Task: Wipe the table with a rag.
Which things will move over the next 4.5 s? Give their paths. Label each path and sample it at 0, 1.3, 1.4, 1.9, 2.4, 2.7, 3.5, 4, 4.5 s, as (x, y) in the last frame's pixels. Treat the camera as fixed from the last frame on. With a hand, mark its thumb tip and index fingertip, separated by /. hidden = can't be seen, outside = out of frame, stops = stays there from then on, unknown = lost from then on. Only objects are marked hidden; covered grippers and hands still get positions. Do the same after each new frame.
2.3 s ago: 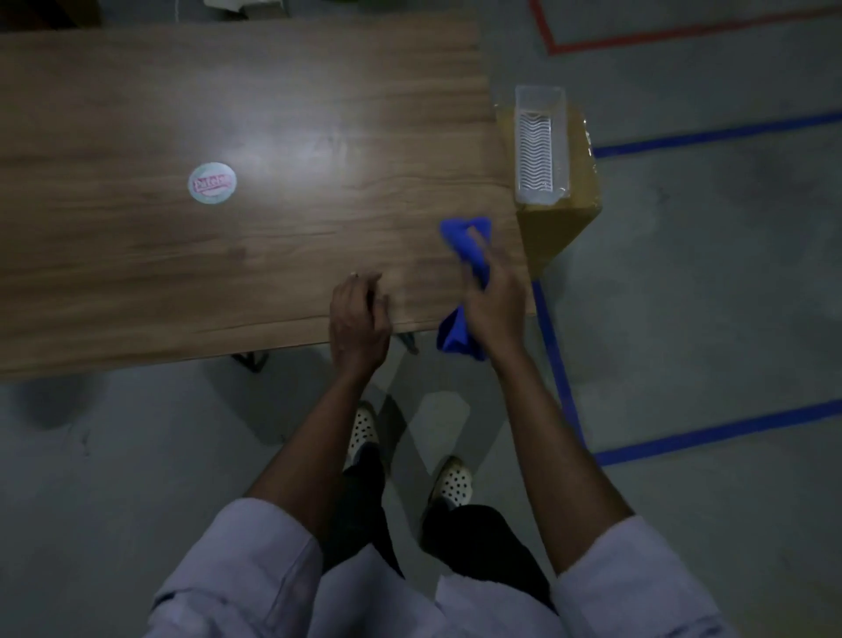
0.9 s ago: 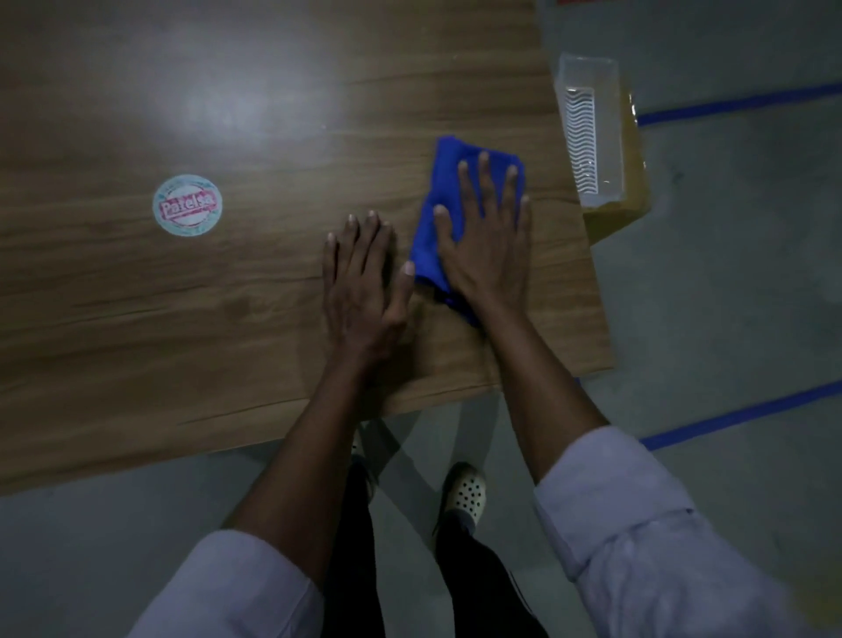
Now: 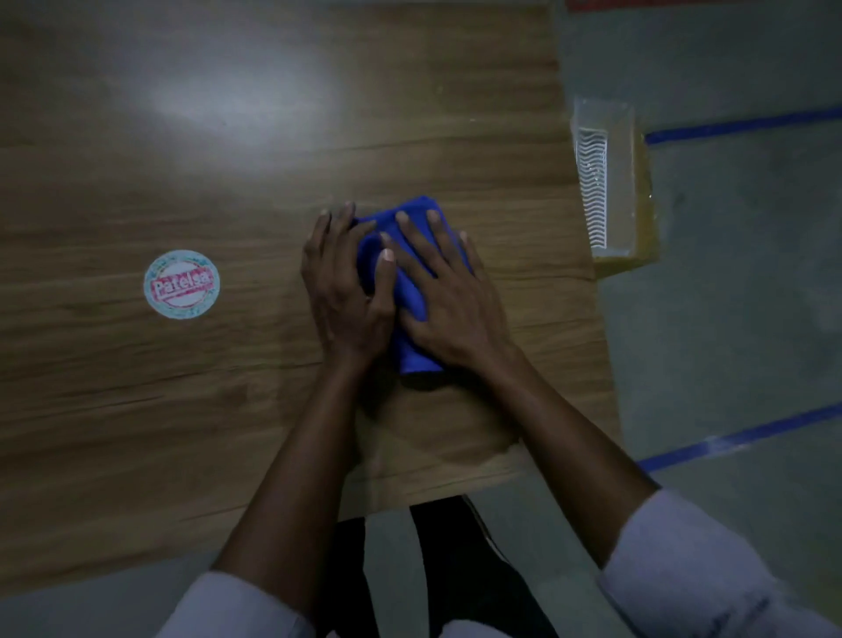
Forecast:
blue cloth rag: (418, 283) (395, 172) (428, 105) (461, 95) (395, 124) (469, 64) (433, 179) (437, 198) (435, 149)
left hand: (379, 253)/(366, 227) (346, 136)/(310, 100) (345, 126)/(310, 90) (346, 126)/(309, 90) (345, 125)/(308, 92) (348, 126)/(308, 91) (342, 123)/(311, 90) (345, 125)/(312, 95) (354, 159)/(343, 138)
right hand: (397, 295)/(397, 231) (374, 178)/(358, 128) (409, 99)/(415, 48) (441, 68)/(461, 29) (382, 123)/(367, 77) (447, 35)/outside (435, 199)/(378, 171) (443, 222)/(377, 189) (429, 175)/(382, 137)

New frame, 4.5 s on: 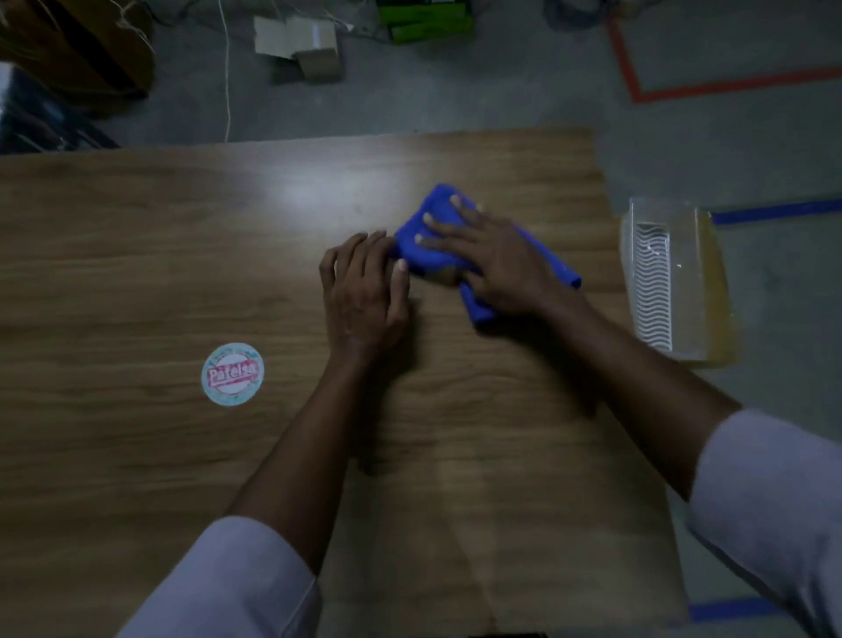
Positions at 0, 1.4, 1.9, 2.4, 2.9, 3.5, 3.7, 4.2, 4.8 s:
blue cloth rag: (474, 253) (468, 488) (482, 581) outside (417, 593) (398, 569) (477, 475) (470, 422) (390, 389)
left hand: (395, 265)/(388, 245) (371, 472)/(368, 423) (396, 520)/(391, 460) (381, 591)/(379, 530) (355, 592)/(336, 527) (341, 576)/(308, 511) (353, 566)/(324, 507) (343, 477)/(326, 417) (349, 379)/(321, 330)
right hand: (466, 276)/(425, 242) (474, 516)/(412, 467) (498, 604)/(426, 569) outside/(412, 625) (376, 605)/(382, 541) (361, 588)/(335, 539) (445, 474)/(460, 422) (437, 419)/(447, 369) (349, 413)/(338, 363)

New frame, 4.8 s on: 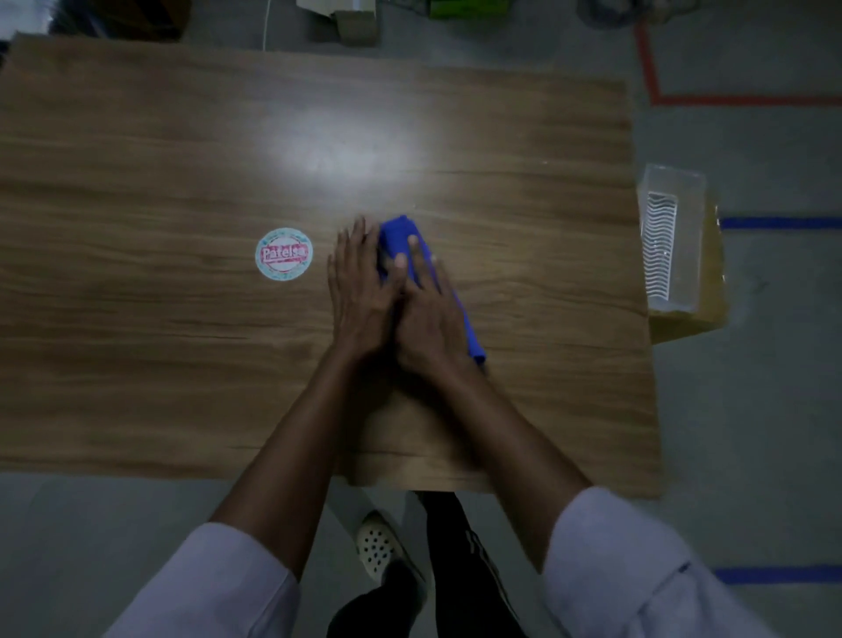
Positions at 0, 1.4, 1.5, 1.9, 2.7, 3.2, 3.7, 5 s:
blue cloth rag: (424, 287) (451, 189) (488, 164) (468, 173) (450, 160) (496, 124) (556, 108) (510, 234)
left hand: (396, 258)/(369, 224) (405, 161)/(381, 133) (409, 163)/(383, 133) (407, 167)/(380, 136) (407, 165)/(379, 135) (408, 166)/(380, 135) (412, 167)/(377, 133) (409, 170)/(392, 155)
right hand: (386, 301)/(379, 258) (427, 194)/(417, 157) (464, 157)/(466, 127) (448, 176)/(438, 144) (437, 169)/(415, 137) (510, 138)/(502, 91) (529, 83)/(548, 56) (507, 196)/(491, 199)

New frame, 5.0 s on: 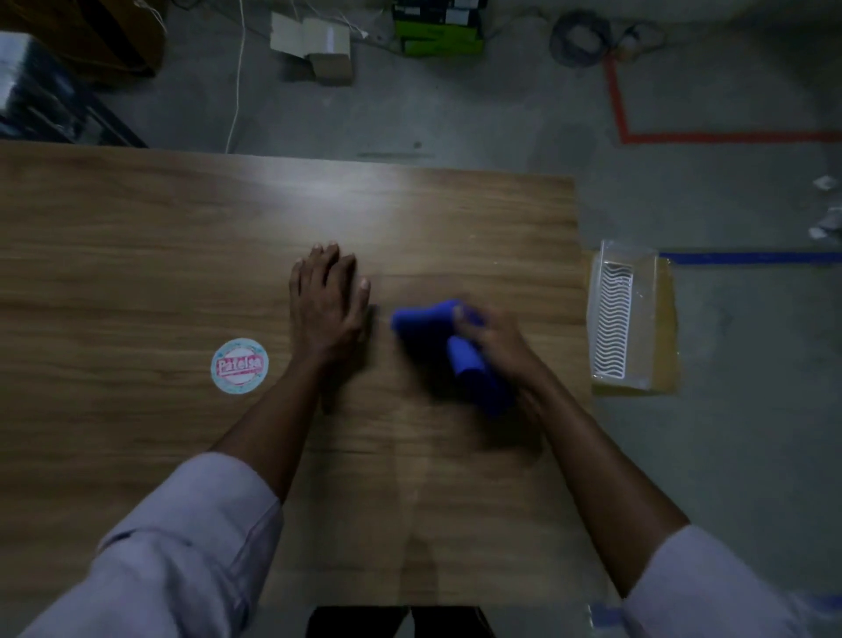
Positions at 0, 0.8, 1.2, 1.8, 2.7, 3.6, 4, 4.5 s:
blue cloth rag: (458, 349) (440, 374) (514, 331) (509, 383) (474, 315) (438, 411) (409, 563) (412, 517)
left hand: (361, 283)/(347, 261) (390, 338)/(379, 311) (384, 411)/(371, 378) (361, 476)/(358, 449) (388, 373)/(382, 346) (398, 402)/(395, 366) (324, 492)/(328, 458) (327, 527)/(324, 486)
right hand: (453, 312)/(440, 313) (428, 376)/(407, 357) (487, 317)/(485, 293) (483, 376)/(484, 348) (499, 280)/(480, 278) (410, 412)/(396, 395) (394, 530)/(385, 519) (388, 505)/(368, 475)

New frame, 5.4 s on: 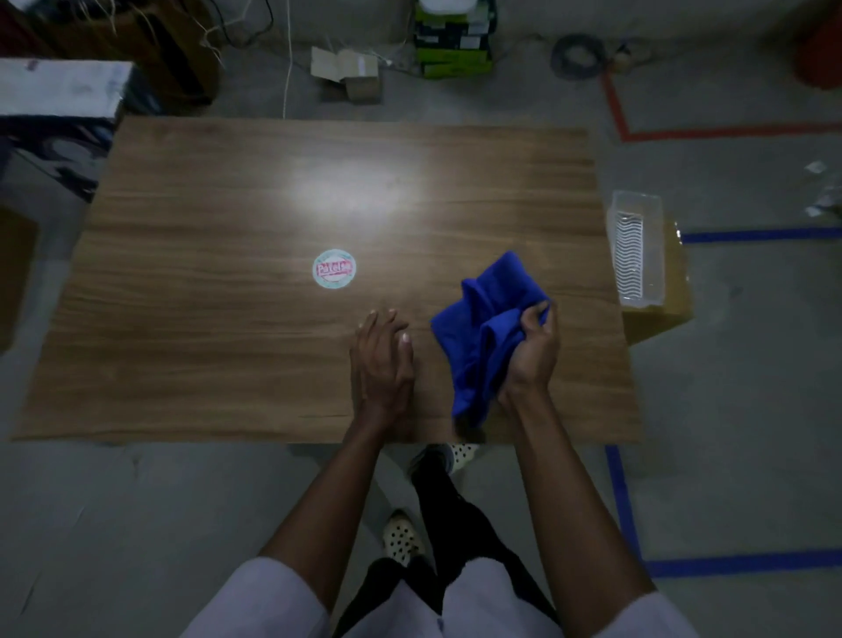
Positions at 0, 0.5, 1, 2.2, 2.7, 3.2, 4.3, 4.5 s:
blue cloth rag: (487, 332) (475, 283) (474, 210) (414, 170) (431, 189) (458, 196) (447, 232) (453, 204)
left hand: (399, 334)/(400, 327) (405, 237)/(406, 230) (416, 181)/(405, 164) (378, 164)/(368, 150) (380, 160)/(370, 154) (392, 159)/(376, 137) (384, 222)/(373, 204) (381, 228)/(369, 207)
right hand: (523, 304)/(517, 303) (441, 264)/(463, 236) (441, 184)/(469, 162) (375, 153)/(375, 136) (394, 176)/(391, 152) (425, 175)/(437, 153) (403, 225)/(403, 198) (414, 179)/(430, 157)

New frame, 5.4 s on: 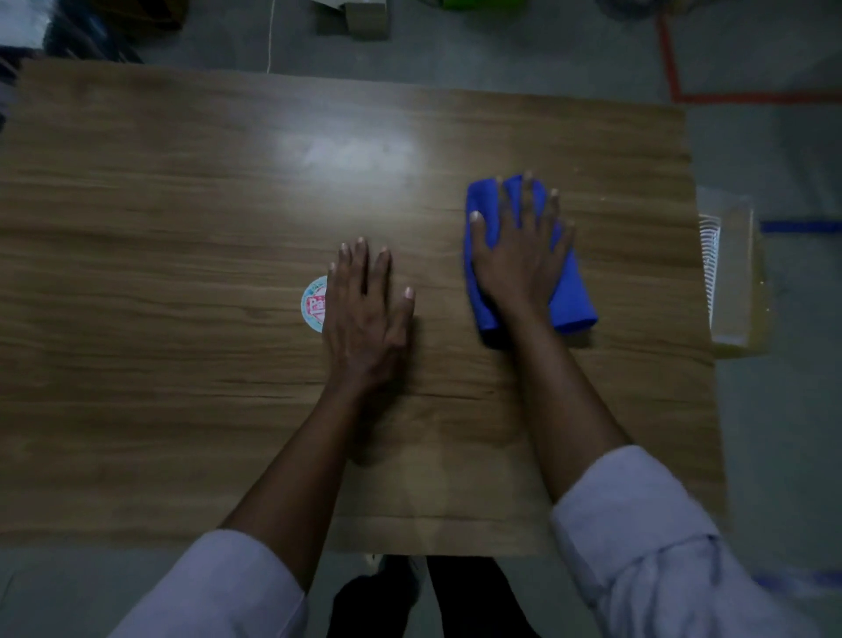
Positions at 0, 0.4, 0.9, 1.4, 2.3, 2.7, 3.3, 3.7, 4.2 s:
blue cloth rag: (524, 259) (542, 316) (543, 360) (525, 415) (520, 447) (522, 494) (494, 517) (503, 414) (511, 291)
left hand: (403, 289)/(379, 250) (409, 355)/(384, 305) (405, 399)/(380, 347) (402, 435)/(379, 378) (392, 455)/(376, 400) (384, 459)/(374, 404) (380, 462)/(373, 408) (390, 389)/(389, 370) (409, 232)/(406, 205)
right hand: (480, 217)/(506, 183) (491, 278)/(518, 238) (493, 323)/(521, 284) (477, 372)/(509, 331) (467, 410)/(491, 363) (467, 455)/(488, 404) (466, 473)/(490, 426) (494, 360)/(513, 319) (475, 238)/(537, 206)

